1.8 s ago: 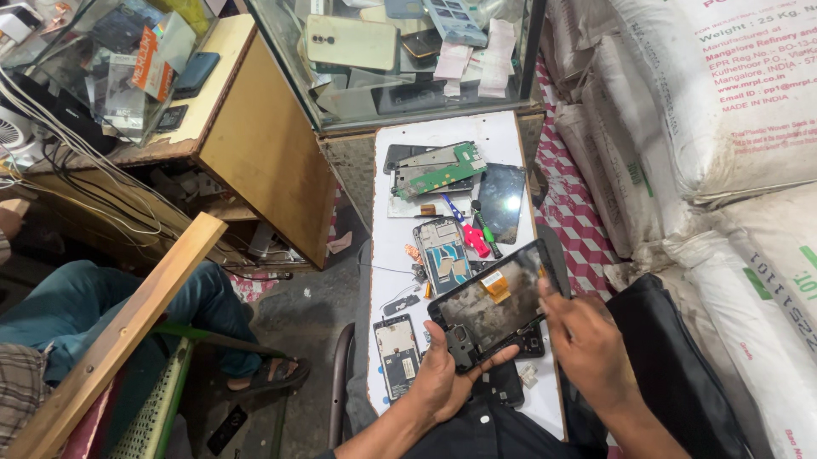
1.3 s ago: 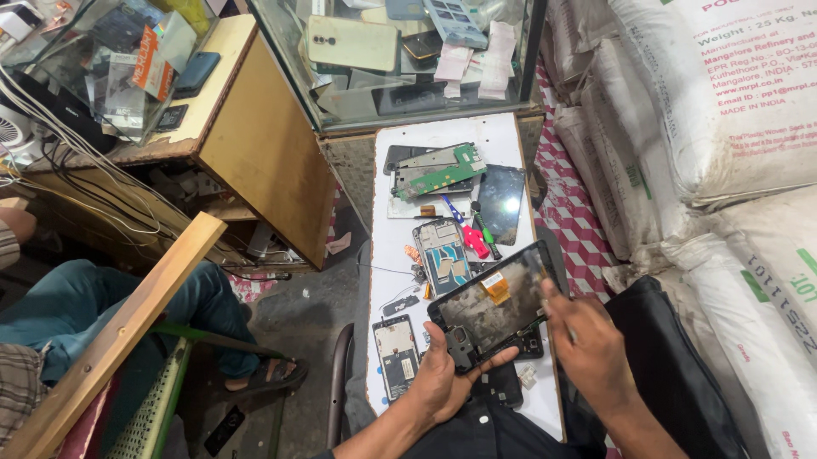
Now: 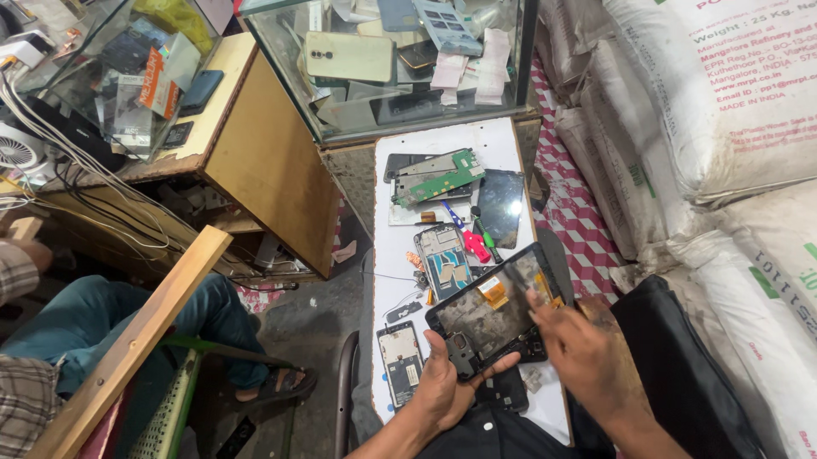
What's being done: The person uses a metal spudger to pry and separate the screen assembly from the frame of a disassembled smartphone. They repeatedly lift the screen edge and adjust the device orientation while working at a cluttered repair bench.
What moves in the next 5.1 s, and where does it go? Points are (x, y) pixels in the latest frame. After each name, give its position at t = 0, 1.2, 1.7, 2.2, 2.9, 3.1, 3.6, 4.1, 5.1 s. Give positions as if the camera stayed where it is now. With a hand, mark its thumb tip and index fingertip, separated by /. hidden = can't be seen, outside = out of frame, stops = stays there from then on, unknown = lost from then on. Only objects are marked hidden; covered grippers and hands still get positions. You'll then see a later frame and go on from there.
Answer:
black device screen assembly with orange flex cables: (493, 310) (488, 308) (493, 309) (489, 301) (496, 304) (497, 304) (496, 304) (499, 303) (508, 323)
metal spudger: (527, 288) (541, 282) (526, 296) (551, 280) (557, 275) (531, 287) (562, 271) (520, 292) (546, 294)
right hand: (539, 326)/(528, 287) (541, 311)/(539, 282) (532, 327)/(525, 294) (550, 302)/(549, 273) (558, 295)/(556, 272) (544, 318)/(533, 302) (565, 295)/(566, 269) (535, 324)/(527, 289) (586, 307)/(563, 289)

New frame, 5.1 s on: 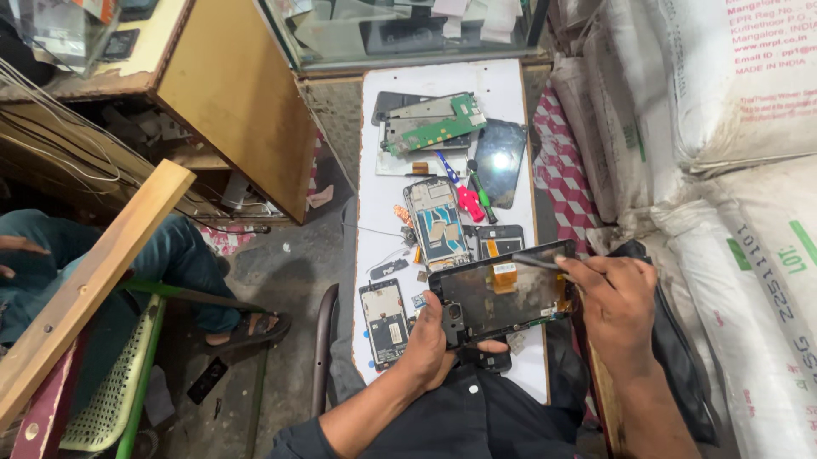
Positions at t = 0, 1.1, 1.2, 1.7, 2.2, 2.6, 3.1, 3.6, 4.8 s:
black device screen assembly with orange flex cables: (503, 292) (509, 304) (512, 312) (509, 303) (514, 318) (513, 321) (511, 317) (511, 311) (502, 294)
metal spudger: (544, 263) (539, 273) (525, 280) (535, 274) (515, 288) (510, 293) (513, 285) (529, 283) (560, 253)
left hand: (428, 292)/(490, 287) (436, 298)/(492, 293) (445, 302)/(497, 300) (437, 299)/(495, 299) (450, 302)/(502, 310) (453, 305)/(507, 313) (450, 302)/(503, 310) (442, 302)/(497, 309) (431, 292)/(486, 293)
right hand: (584, 279)/(565, 259) (576, 284)/(550, 264) (566, 292)/(538, 272) (572, 283)/(546, 267) (555, 303)/(524, 283) (549, 305)/(517, 286) (551, 296)/(524, 280) (564, 293)/(538, 272) (577, 262)/(571, 246)

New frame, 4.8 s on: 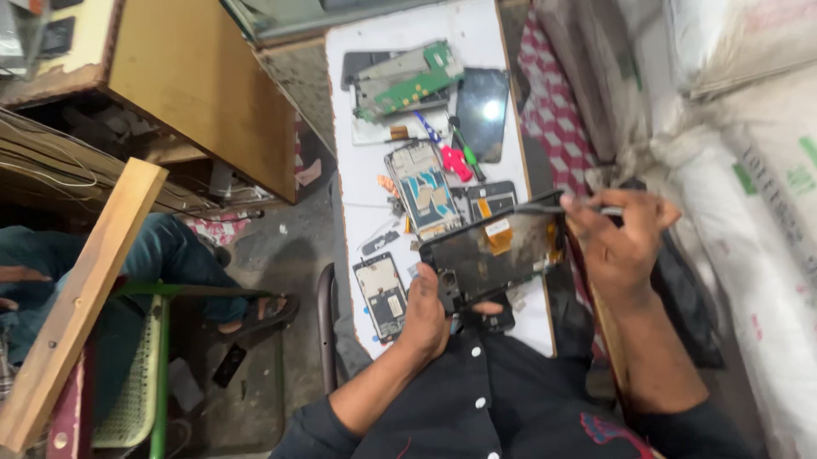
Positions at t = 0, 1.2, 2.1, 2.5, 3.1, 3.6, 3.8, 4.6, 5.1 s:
black device screen assembly with orange flex cables: (494, 258) (473, 230) (479, 235) (486, 239) (490, 239) (494, 244) (489, 242) (491, 245) (479, 240)
metal spudger: (551, 208) (563, 195) (584, 198) (586, 195) (573, 197) (573, 198) (574, 202) (581, 200) (568, 204)
left hand: (419, 266)/(478, 258) (392, 252)/(451, 230) (395, 257)/(456, 235) (400, 263)/(466, 240) (434, 282)/(464, 245) (450, 272)/(472, 251) (438, 271)/(462, 246) (432, 272)/(469, 255) (421, 265)/(465, 258)
right hand: (571, 215)/(562, 199) (585, 210)/(576, 188) (596, 206)/(598, 188) (597, 207)/(601, 185) (579, 217)/(586, 191) (578, 215)/(589, 194) (578, 219)/(585, 200) (585, 217)/(593, 200) (574, 220)/(579, 201)

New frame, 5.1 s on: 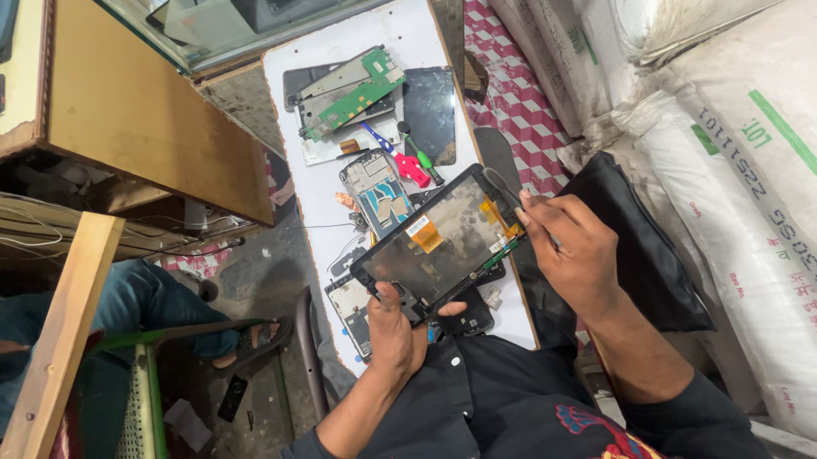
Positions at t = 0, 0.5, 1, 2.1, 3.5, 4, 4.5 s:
black device screen assembly with orange flex cables: (437, 246) (439, 247) (421, 241) (431, 249) (386, 253) (339, 278) (337, 305)
metal spudger: (514, 198) (513, 199) (520, 223) (509, 206) (497, 227) (557, 223) (492, 284)
left hand: (378, 283)/(428, 265) (383, 290)/(421, 257) (368, 283)/(412, 258) (375, 296)/(416, 265) (325, 319)/(364, 269) (260, 349)/(307, 295) (245, 352)/(287, 279)
right hand: (523, 213)/(523, 193) (523, 216)/(524, 195) (530, 237)/(527, 221) (521, 222)/(518, 199) (511, 236)/(506, 217) (573, 233)/(569, 211) (511, 284)/(499, 267)

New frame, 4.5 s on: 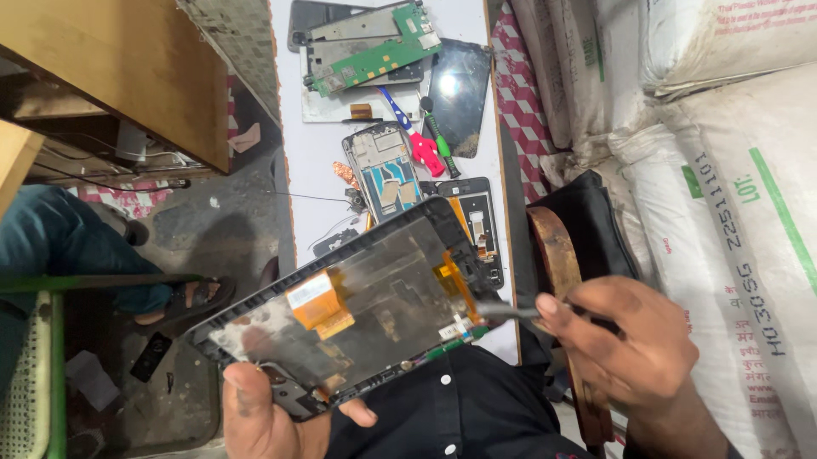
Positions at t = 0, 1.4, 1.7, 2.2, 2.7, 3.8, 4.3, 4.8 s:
black device screen assembly with orange flex cables: (345, 312) (383, 303) (353, 278) (373, 260) (380, 272) (415, 269) (411, 258) (397, 259)
metal spudger: (526, 312) (505, 249) (615, 244) (419, 267) (449, 269) hidden hidden hidden
left hand: (228, 365)/(279, 270) (294, 325)/(357, 315) (256, 313)/(326, 283) (292, 308)/(351, 271) (310, 308)/(367, 278) (366, 306)/(395, 279) (371, 299)/(397, 277) (356, 303)/(385, 271)
right hand: (542, 314)/(543, 298) (534, 266)/(533, 252) (621, 251)/(624, 234) (468, 287)/(436, 267) (463, 291)/(451, 273) (476, 263)/(466, 254) (497, 223)/(496, 205) (498, 220)/(501, 197)

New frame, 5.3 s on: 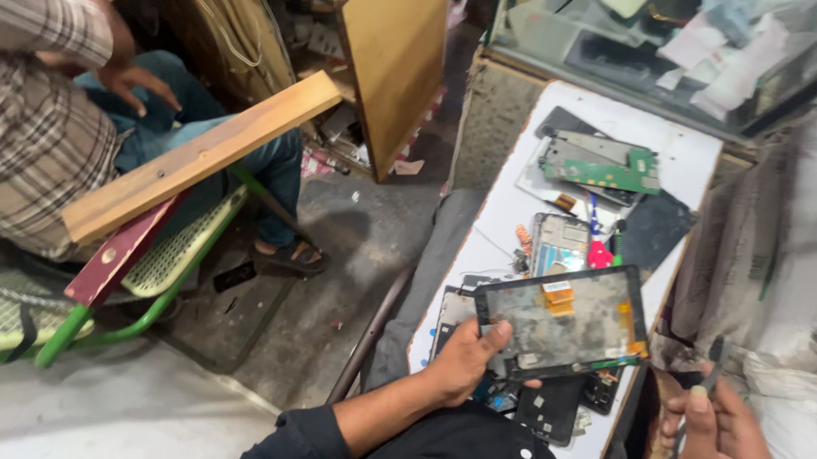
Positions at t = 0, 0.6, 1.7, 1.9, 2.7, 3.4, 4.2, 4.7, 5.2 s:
black device screen assembly with orange flex cables: (562, 324) (586, 360) (571, 371) (575, 358) (566, 351) (591, 341) (573, 395) (560, 398) (557, 419)
metal spudger: (709, 376) (688, 357) (669, 347) (678, 341) (671, 344) (661, 348) (597, 362) (590, 345) (575, 367)
left hand: (505, 322)/(531, 323) (533, 350)/(551, 341) (522, 356)/(527, 353) (515, 348)/(522, 346) (514, 343)/(511, 344) (535, 349)/(542, 353) (538, 363)/(547, 365) (530, 367)/(533, 381) (531, 377)/(549, 384)
right hand: (700, 395)/(709, 375) (675, 395)/(686, 358) (660, 357)/(660, 337) (665, 354)/(666, 334) (674, 390)/(688, 364) (655, 389)/(671, 347) (647, 429)/(619, 377) (637, 377)/(619, 360) (630, 413)/(593, 373)

